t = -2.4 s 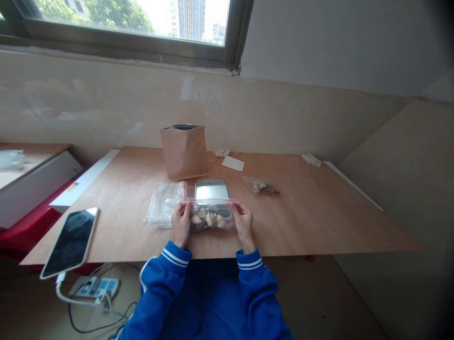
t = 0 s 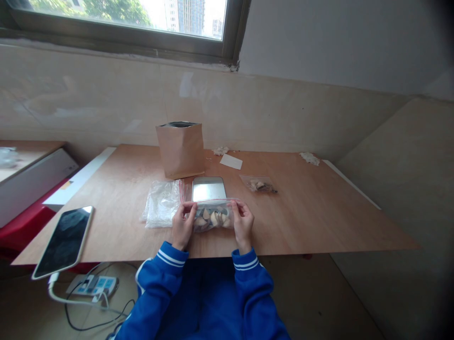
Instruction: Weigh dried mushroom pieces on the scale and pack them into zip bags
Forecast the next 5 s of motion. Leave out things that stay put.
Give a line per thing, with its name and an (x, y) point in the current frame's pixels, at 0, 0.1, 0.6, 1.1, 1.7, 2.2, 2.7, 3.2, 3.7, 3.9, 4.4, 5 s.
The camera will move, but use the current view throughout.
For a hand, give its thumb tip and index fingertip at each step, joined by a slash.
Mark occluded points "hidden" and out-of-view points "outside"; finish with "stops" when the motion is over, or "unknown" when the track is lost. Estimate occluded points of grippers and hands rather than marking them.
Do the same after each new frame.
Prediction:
left hand: (196, 206)/(195, 206) (196, 206)/(195, 206) (199, 207)/(198, 205) (197, 207)/(196, 206) (199, 207)/(198, 205) (198, 207)/(198, 205) (201, 208)/(200, 207) (201, 208)/(201, 208) (204, 211)/(204, 211) stops
right hand: (234, 202)/(231, 203) (234, 202)/(231, 203) (228, 204)/(227, 204) (227, 205)/(226, 203) (228, 203)/(223, 206) (228, 203)/(223, 208) (220, 208)/(220, 207) (221, 207)/(221, 207) (217, 211)/(216, 211) (216, 212)/(217, 213) (215, 209)/(214, 203) (211, 209)/(206, 214)

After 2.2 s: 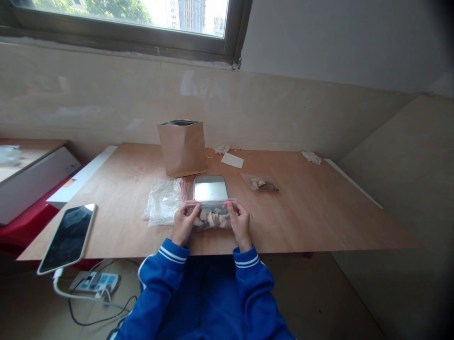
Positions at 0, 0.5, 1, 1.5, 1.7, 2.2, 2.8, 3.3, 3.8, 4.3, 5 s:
left hand: (200, 205)/(199, 204) (202, 206)/(201, 205) (203, 206)/(202, 206) (206, 209)/(206, 210) (206, 209)/(206, 210) (206, 210)/(206, 209) (205, 211)/(204, 212) (202, 209)/(203, 209) (202, 209)/(203, 209) (207, 212)/(208, 211) (199, 206)/(200, 208)
right hand: (229, 202)/(225, 206) (222, 206)/(221, 205) (223, 206)/(222, 206) (218, 209)/(218, 209) (218, 210)/(218, 211) (216, 207)/(215, 202) (212, 208)/(207, 212) (210, 207)/(208, 212) (214, 208)/(211, 213) (217, 209)/(212, 215) (223, 207)/(217, 212)

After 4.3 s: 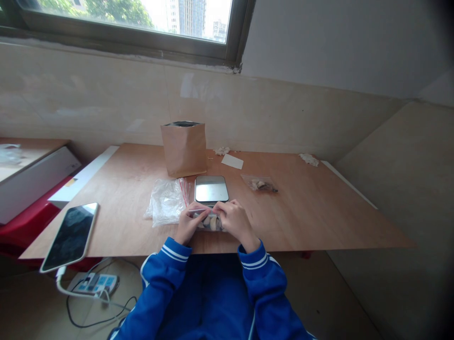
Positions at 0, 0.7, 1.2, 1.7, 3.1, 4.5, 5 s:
clear zip bag of mushroom pieces: (211, 220) (212, 216) (210, 217) (216, 213) (259, 196) stops
brown paper pouch with red label: (184, 149) (184, 149) (184, 149) (184, 149) (184, 149) (194, 177) (195, 178)
left hand: (209, 211)/(210, 211) (201, 205)/(202, 208) (185, 199)/(195, 207) (181, 200)/(191, 205) (179, 137)/(175, 121) (190, 197)/(188, 193) (192, 196)/(192, 197)
right hand: (219, 209)/(214, 214) (224, 206)/(218, 211) (230, 204)/(226, 208) (244, 194)/(241, 203) (264, 193)/(263, 187) unknown

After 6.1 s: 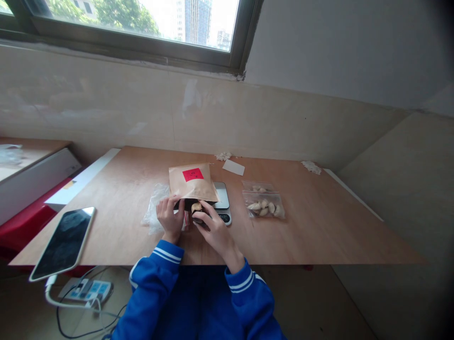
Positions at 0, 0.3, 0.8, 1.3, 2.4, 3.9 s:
brown paper pouch with red label: (192, 184) (190, 184) (189, 184) (188, 183) (181, 180) (181, 178)
handful of dark dried mushroom pieces: (198, 210) (224, 213) (216, 195) stops
left hand: (182, 200)/(181, 200) (176, 197)/(175, 200) (172, 197)/(172, 200) (171, 197)/(171, 199) (156, 198)/(159, 201) (159, 199)/(161, 203)
right hand: (197, 222)/(191, 218) (218, 221)/(218, 217) (217, 199)/(210, 191) (213, 201)/(209, 191) (206, 197)/(201, 187) (173, 206)/(173, 199)

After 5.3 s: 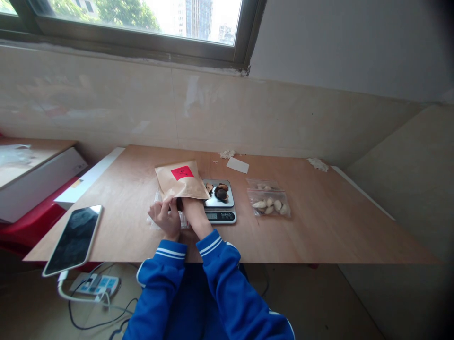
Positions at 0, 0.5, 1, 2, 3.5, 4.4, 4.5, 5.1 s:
small bunch of dried mushroom pieces: hidden (188, 204) (202, 206) (222, 195) (228, 202) (223, 200) stops
right hand: (180, 197)/(178, 188) (187, 207)/(182, 201) (203, 211)/(205, 205) (224, 198)/(221, 190) (232, 202)/(235, 200) (234, 196)/(229, 192) (236, 197)/(230, 192) (187, 218)/(174, 208)

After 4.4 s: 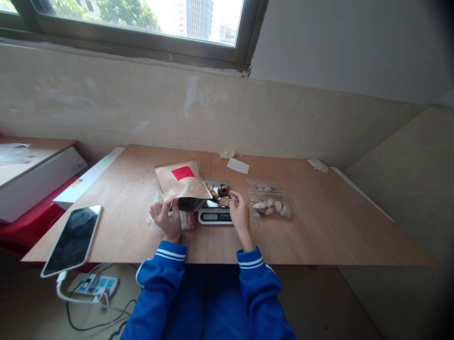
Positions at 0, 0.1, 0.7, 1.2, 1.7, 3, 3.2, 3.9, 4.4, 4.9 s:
brown paper pouch with red label: (183, 183) (183, 183) (183, 182) (180, 160) (176, 151) (183, 183) (186, 183) (185, 182) (182, 170) (178, 161)
left hand: (175, 198)/(175, 199) (175, 198)/(175, 198) (175, 199)/(175, 199) (153, 141)/(155, 142) (165, 160)/(154, 149) (173, 192)/(173, 191) (179, 195)/(178, 194) (178, 193)/(177, 192) (163, 164)/(160, 163) (154, 159)/(158, 161)
right hand: (234, 197)/(229, 193) (236, 197)/(231, 193) (187, 218)/(174, 209) (230, 219)/(220, 219) (243, 220)/(234, 219) (189, 212)/(185, 212) (189, 197)/(185, 192) (187, 199)/(183, 197) (237, 201)/(235, 203) (243, 199)/(241, 200)

